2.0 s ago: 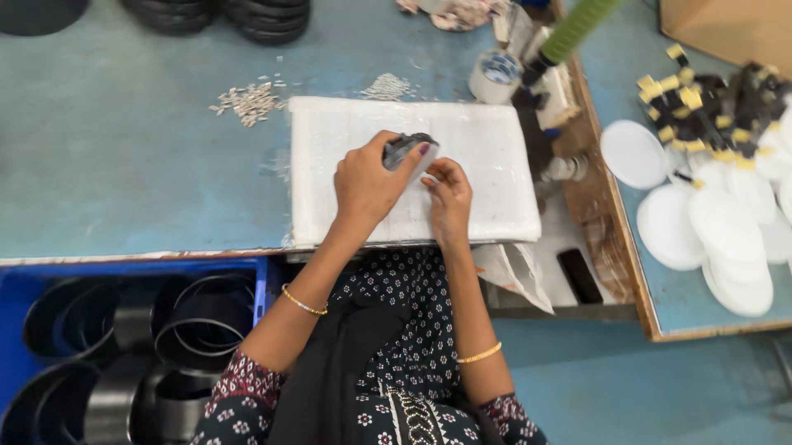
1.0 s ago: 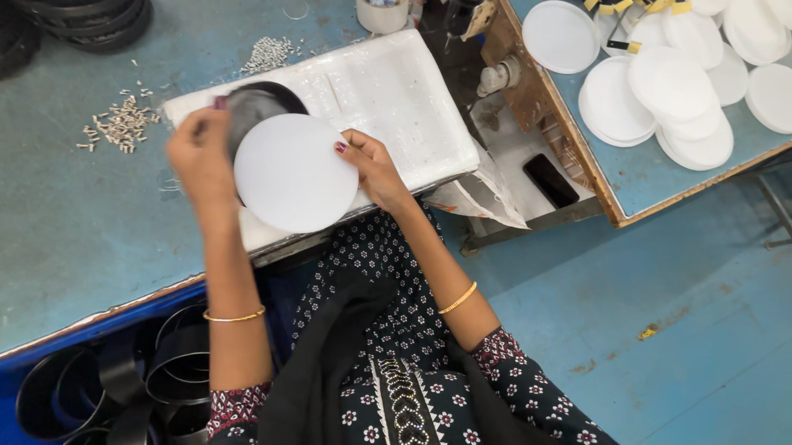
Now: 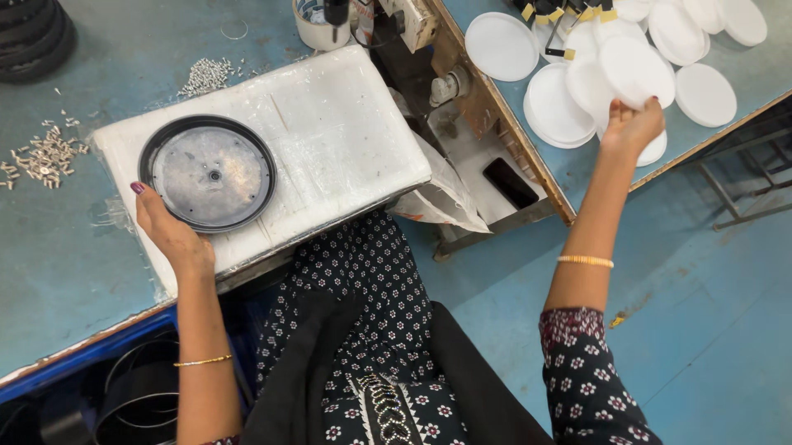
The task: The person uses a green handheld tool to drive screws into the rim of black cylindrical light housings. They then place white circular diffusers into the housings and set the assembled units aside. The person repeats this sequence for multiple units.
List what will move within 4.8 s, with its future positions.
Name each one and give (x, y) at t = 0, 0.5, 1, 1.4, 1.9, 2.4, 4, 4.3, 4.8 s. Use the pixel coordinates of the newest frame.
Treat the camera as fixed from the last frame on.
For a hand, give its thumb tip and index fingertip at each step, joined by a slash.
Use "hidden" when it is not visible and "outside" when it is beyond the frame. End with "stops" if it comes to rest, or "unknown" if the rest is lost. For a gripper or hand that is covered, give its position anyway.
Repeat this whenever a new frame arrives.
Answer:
black round base plate with silver interior: (208, 174) (211, 172) (218, 170) (222, 170) (203, 185) outside outside stops
white diffuser disc: (637, 72) (609, 58) stops
black cylindrical housing ring: hidden hidden hidden hidden hidden hidden hidden outside (208, 146)
black finned base with white diffuser face: hidden hidden hidden hidden hidden hidden hidden outside (174, 160)
left hand: (133, 186)/(149, 171) (134, 182)/(144, 172) (142, 183)/(152, 167) (150, 179)/(153, 166) (121, 199)/(150, 207) outside unknown
right hand: (662, 82)/(654, 70) (604, 71)/(596, 71) (456, 136)/(445, 141) (347, 171)/(339, 167) (325, 122)/(322, 128) (346, 110)/(339, 112) (326, 136)/(321, 142) (316, 141)/(310, 147) (225, 176)/(248, 113)

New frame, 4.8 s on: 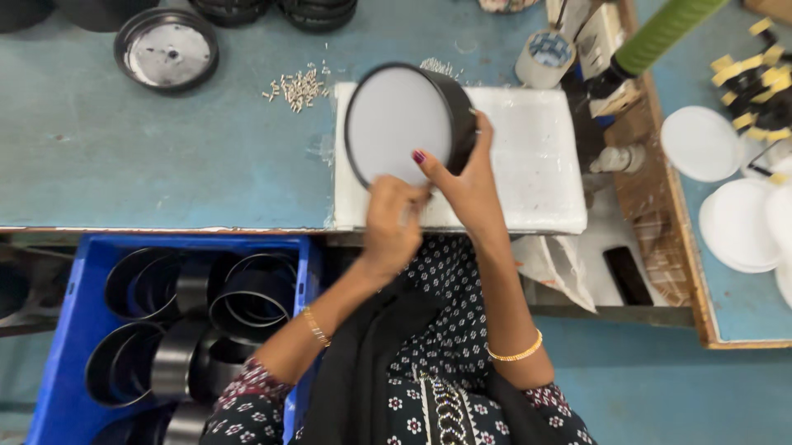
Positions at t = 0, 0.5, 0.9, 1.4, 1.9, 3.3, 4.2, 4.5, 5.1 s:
black cylindrical housing ring: (427, 127) (463, 156) (458, 150) (467, 153) (469, 152) (464, 157) (452, 150) (452, 150) (459, 148)
black finned base with white diffuser face: (398, 127) (454, 193) (452, 183) (463, 186) (465, 186) (459, 180) (459, 179) (459, 179) (465, 175)
green electric screwdriver: (662, 33) (662, 33) outside outside outside outside outside outside outside
left hand: (422, 193)/(422, 188) (463, 184)/(458, 101) (466, 168)/(459, 111) (474, 173)/(468, 115) (477, 170)/(468, 112) (485, 113)/(478, 108) (402, 53)/(392, 53) (327, 47)/(313, 39) (430, 199)/(410, 144)
right hand: (425, 154)/(463, 114) (474, 183)/(482, 121) outside outside outside outside outside outside outside

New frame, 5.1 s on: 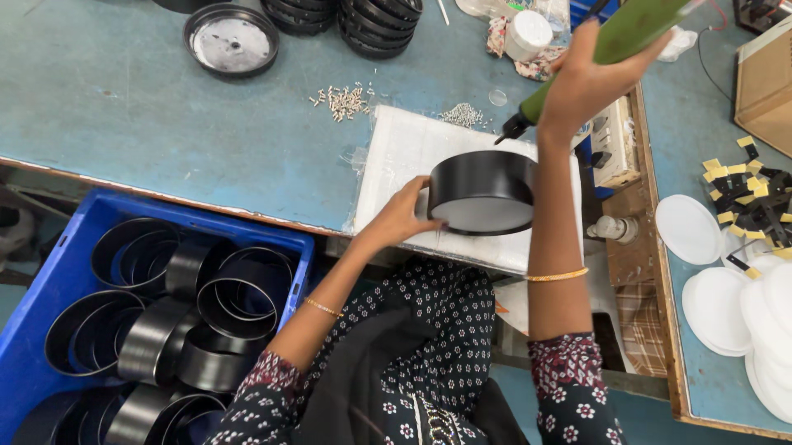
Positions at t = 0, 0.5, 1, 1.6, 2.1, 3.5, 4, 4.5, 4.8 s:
black cylindrical housing ring: (483, 188) (486, 188) (481, 188) (477, 185) (475, 183) (466, 178) (463, 179) (455, 177) (445, 178)
black finned base with white diffuser face: (483, 214) (482, 215) (476, 218) (467, 213) (466, 212) (459, 215) (458, 214) (453, 211) (444, 209)
green electric screwdriver: (613, 44) (718, 77) (691, 76) (627, 61) (606, 73) (671, 75) stops
left hand: (446, 228)/(437, 176) (467, 211)/(470, 144) (483, 207)/(480, 156) (478, 202)/(473, 150) (478, 198)/(472, 148) (476, 199)/(470, 151) (470, 201)/(465, 152) (460, 200)/(455, 150) (437, 200)/(429, 150)
right hand: (597, 27)/(673, 5) (750, 24)/(784, 21) (696, 32)/(755, 13) (637, 25)/outside (634, 28)/(675, 10) (490, 149)/(503, 157) (488, 153)/(491, 147) (468, 144)/(483, 144) (457, 113)/(458, 108)

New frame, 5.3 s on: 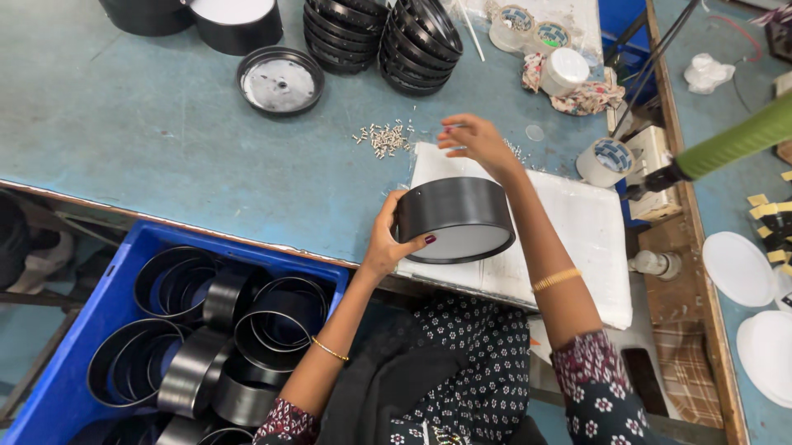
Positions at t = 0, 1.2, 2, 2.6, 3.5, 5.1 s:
black cylindrical housing ring: (455, 213) (508, 214) (505, 241) (502, 242) (492, 240) (231, 307)
black finned base with white diffuser face: (459, 242) (506, 244) (490, 240) (484, 245) (472, 245) (486, 218)
black strip bracket with yellow tape: hidden hidden (500, 223) (681, 334) outside hidden
left hand: (434, 239)/(419, 199) (482, 239)/(471, 200) (478, 288)/(498, 274) (486, 293)/(482, 277) (479, 295)/(465, 285) (213, 273)/(245, 273)
right hand: (444, 125)/(437, 120) (523, 254)/(550, 220) (503, 243)/(513, 245) (722, 319)/(707, 318) outside (556, 233)/(547, 228)

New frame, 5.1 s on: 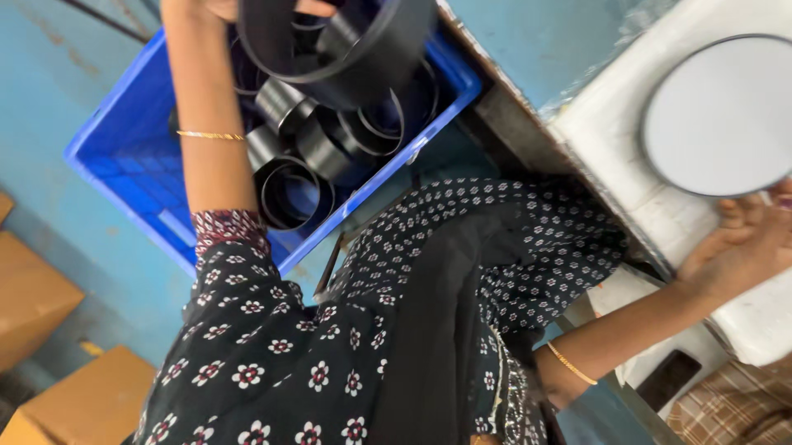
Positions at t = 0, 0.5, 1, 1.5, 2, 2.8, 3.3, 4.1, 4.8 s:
black cylindrical housing ring: (337, 43) (214, 130) (237, 178) (195, 152) (174, 151) (214, 128) hidden hidden hidden
black finned base with white diffuser face: (724, 115) (724, 115) (724, 115) (724, 115) (724, 115) (724, 115) (723, 131) (768, 178) (762, 194)
left hand: outside/(368, 10) (201, 102)/(222, 94) (235, 166)/(240, 147) (198, 153)/(207, 155) (181, 178)/(208, 176) (76, 79)/(31, 70) unknown

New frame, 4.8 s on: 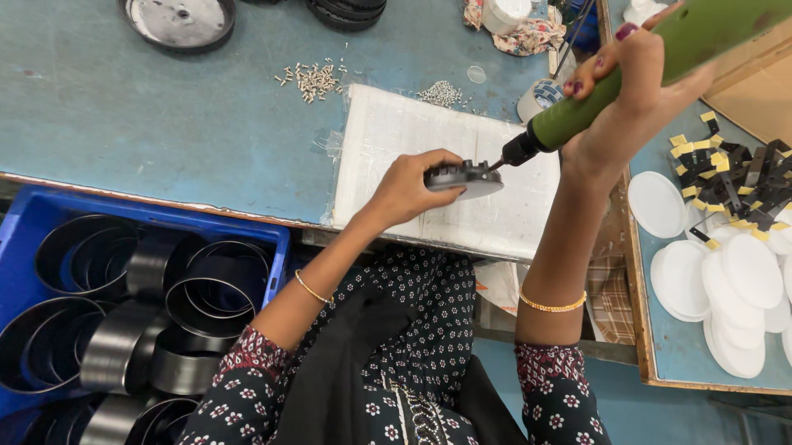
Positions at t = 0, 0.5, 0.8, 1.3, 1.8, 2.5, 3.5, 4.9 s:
black finned base with white diffuser face: (464, 180) (465, 178) (465, 177) (467, 179) (467, 178) (450, 182) (441, 176) (448, 170)
green electric screwdriver: (643, 68) (630, 77) (629, 86) (636, 94) (634, 98) (650, 86) (677, 45) (750, 66)
left hand: (462, 191)/(461, 165) (467, 192)/(455, 172) (465, 190)/(452, 170) (467, 191)/(454, 170) (469, 189)/(456, 170) (429, 204)/(423, 174) (428, 194)/(439, 159) (447, 187)/(443, 157)
right hand: (638, 31)/(657, 28) (619, 47)/(635, 41) (633, 47)/(641, 46) (644, 55)/(655, 51) (649, 62)/(657, 51) (657, 52)/(668, 48) (537, 130)/(534, 123) (733, 61)/outside

